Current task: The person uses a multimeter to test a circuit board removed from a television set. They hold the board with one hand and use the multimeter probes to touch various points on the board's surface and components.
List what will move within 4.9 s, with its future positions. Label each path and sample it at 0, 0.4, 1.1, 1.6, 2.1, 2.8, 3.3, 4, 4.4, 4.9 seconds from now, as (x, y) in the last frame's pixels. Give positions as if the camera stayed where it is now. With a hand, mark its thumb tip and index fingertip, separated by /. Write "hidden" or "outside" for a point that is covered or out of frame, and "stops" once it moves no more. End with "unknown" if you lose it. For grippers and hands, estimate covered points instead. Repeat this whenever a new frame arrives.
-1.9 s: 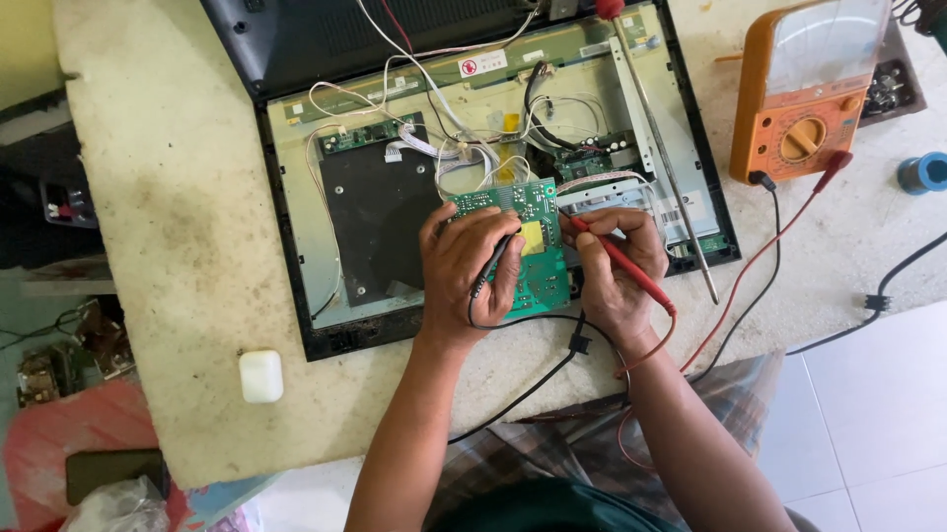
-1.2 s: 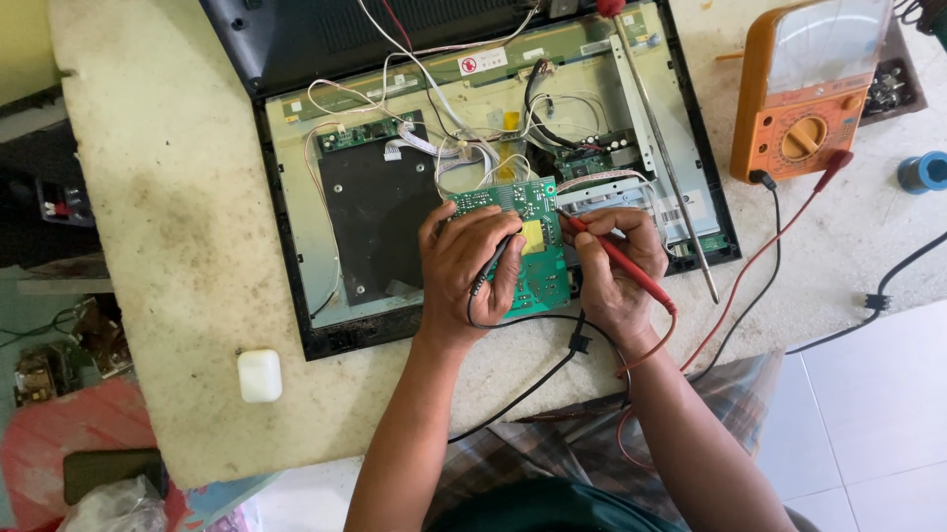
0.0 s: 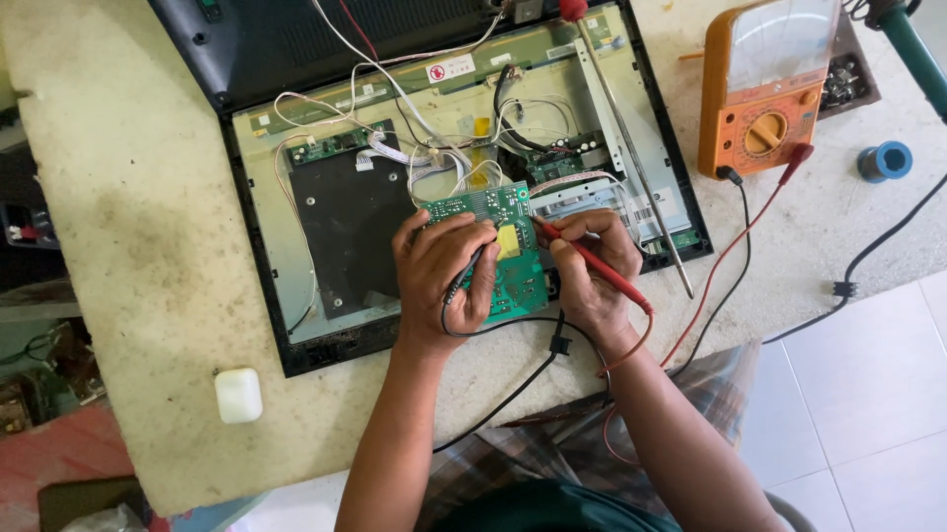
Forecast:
power supply circuit board: (500, 254) (495, 255) (494, 258) (482, 257) (486, 264) (508, 284) (506, 215) (496, 211) stops
red multimeter probe: (598, 266) (595, 266) (596, 268) (618, 283) (572, 320) (548, 329) (612, 246) (620, 235) stops
black multimeter probe: (468, 266) (468, 265) (464, 270) (432, 265) (398, 256) (428, 302) (406, 263) (411, 277) stops
left hand: (497, 246)/(495, 238) (496, 247)/(493, 236) (494, 251)/(492, 240) (464, 246)/(463, 232) (416, 232)/(414, 217) (478, 300)/(487, 276) (434, 250)/(427, 210) (452, 248)/(422, 202) stops
right hand: (559, 237)/(570, 235) (556, 239)/(567, 236) (557, 240)/(567, 238) (587, 238)/(583, 233) (530, 285)/(542, 260) (486, 380)/(518, 235) (581, 229)/(526, 200) (562, 211)/(530, 178) stops

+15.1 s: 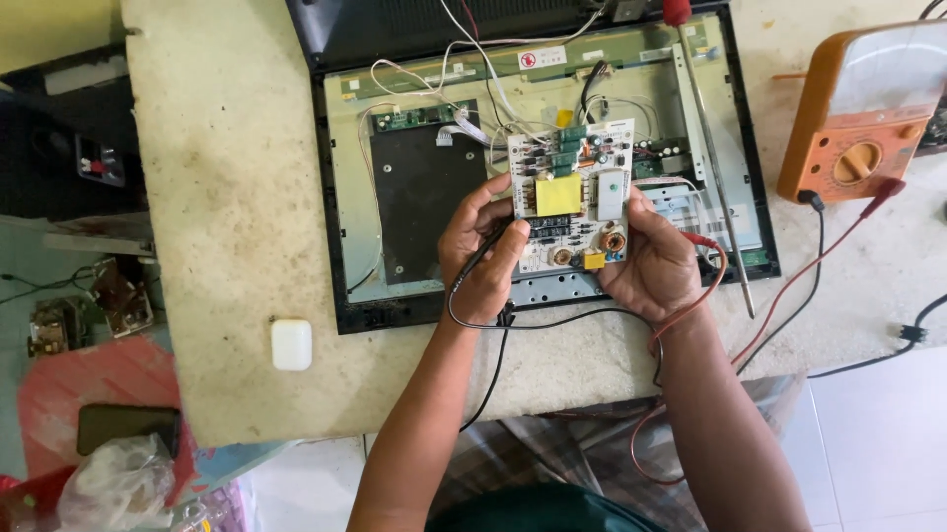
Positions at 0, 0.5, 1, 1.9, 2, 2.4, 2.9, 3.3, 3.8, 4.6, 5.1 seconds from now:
power supply circuit board: (571, 197) (572, 197) (571, 196) (571, 196) (571, 196) (572, 196) (593, 221) (581, 251) (579, 238) stops
red multimeter probe: (695, 238) (698, 240) (696, 239) (696, 240) (697, 240) (697, 242) (706, 277) (702, 255) (700, 279) (662, 316) (665, 315)
black multimeter probe: (482, 250) (483, 250) (481, 250) (482, 250) (482, 250) (482, 249) (506, 260) (504, 288) (509, 297) (577, 262) (592, 251)
left hand: (526, 227)/(506, 178) (525, 226)/(505, 179) (524, 228)/(505, 181) (526, 226)/(506, 180) (526, 227)/(506, 181) (524, 227)/(504, 179) (543, 245)/(530, 195) (539, 268)/(525, 222) (533, 274)/(537, 247) (602, 266)/(596, 258) (602, 260)/(599, 254)
right hand: (633, 209)/(605, 166) (635, 209)/(606, 166) (637, 208)/(606, 166) (634, 209)/(603, 169) (633, 208)/(603, 168) (635, 212)/(605, 167) (659, 232)/(658, 193) (644, 238)/(661, 211) (656, 238)/(654, 223) (618, 290)/(625, 287) (623, 285)/(629, 287)

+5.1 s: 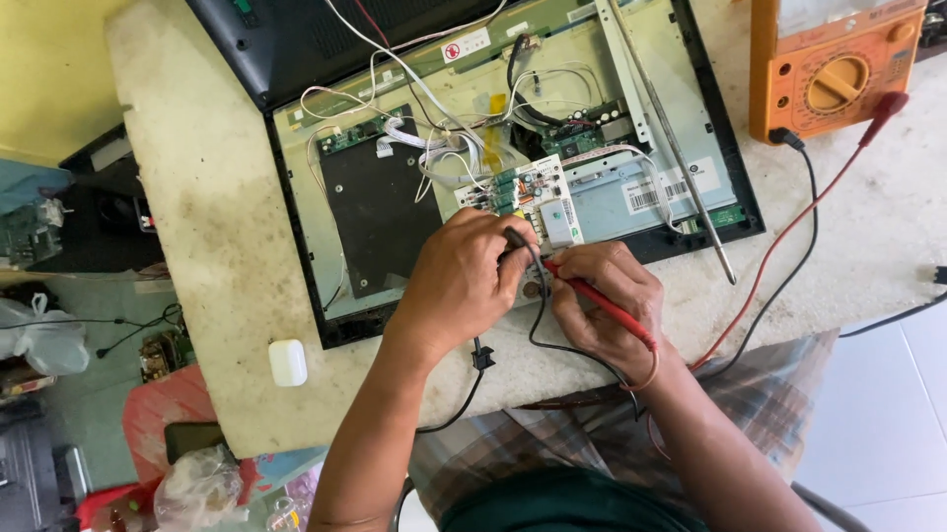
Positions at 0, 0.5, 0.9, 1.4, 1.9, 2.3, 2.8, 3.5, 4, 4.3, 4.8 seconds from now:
red multimeter probe: (599, 300) (601, 303) (599, 299) (601, 295) (614, 284) (616, 273) (626, 278) (621, 281) (622, 276) (620, 273) (620, 268)
left hand: (529, 251)/(529, 245) (534, 245)/(534, 240) (534, 241)/(536, 241) (537, 245)/(540, 237) (533, 242)/(519, 259) (532, 245)/(524, 254) (530, 248)/(524, 256) (541, 249)/(523, 271) (538, 261)/(529, 265) (536, 268)/(529, 270) (537, 267)/(536, 267)
right hand: (553, 274)/(558, 276) (554, 279)/(560, 275) (553, 274)/(560, 273) (558, 279)/(564, 273) (565, 268)/(570, 258) (562, 264)/(564, 251) (569, 266)/(573, 259) (567, 278)/(565, 269) (566, 273)/(564, 262) stops

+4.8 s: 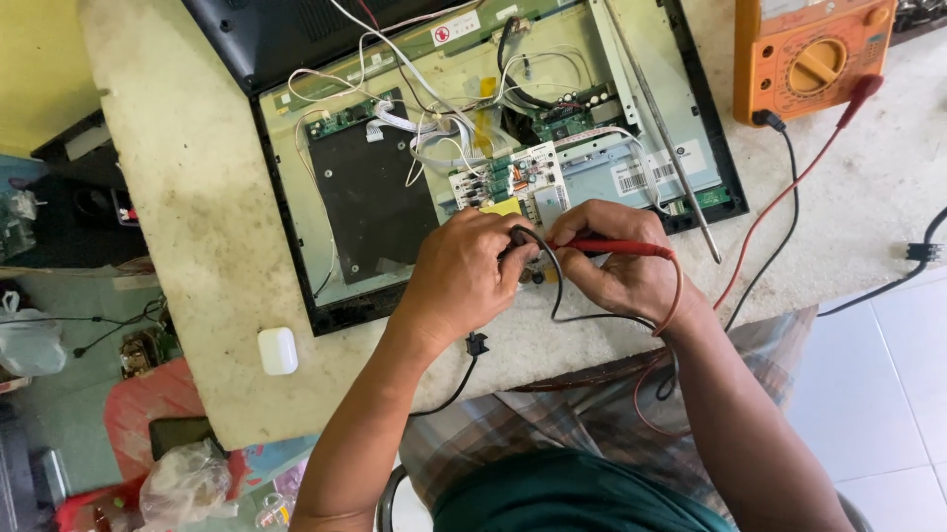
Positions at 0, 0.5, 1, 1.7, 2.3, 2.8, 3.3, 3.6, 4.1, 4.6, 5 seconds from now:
red multimeter probe: (611, 247) (629, 287) (609, 294) (598, 301) (587, 314) (584, 317) (586, 316) (611, 304) (602, 303) (592, 310) (599, 315)
right hand: (560, 254)/(553, 241) (582, 261)/(596, 258) (568, 263)/(579, 268) (558, 267)/(570, 276) (547, 278)/(558, 288) (548, 280)/(557, 291) (548, 281)/(557, 289) (569, 274)/(590, 284) (559, 269)/(579, 279) (556, 276)/(569, 286) (555, 285)/(572, 294)

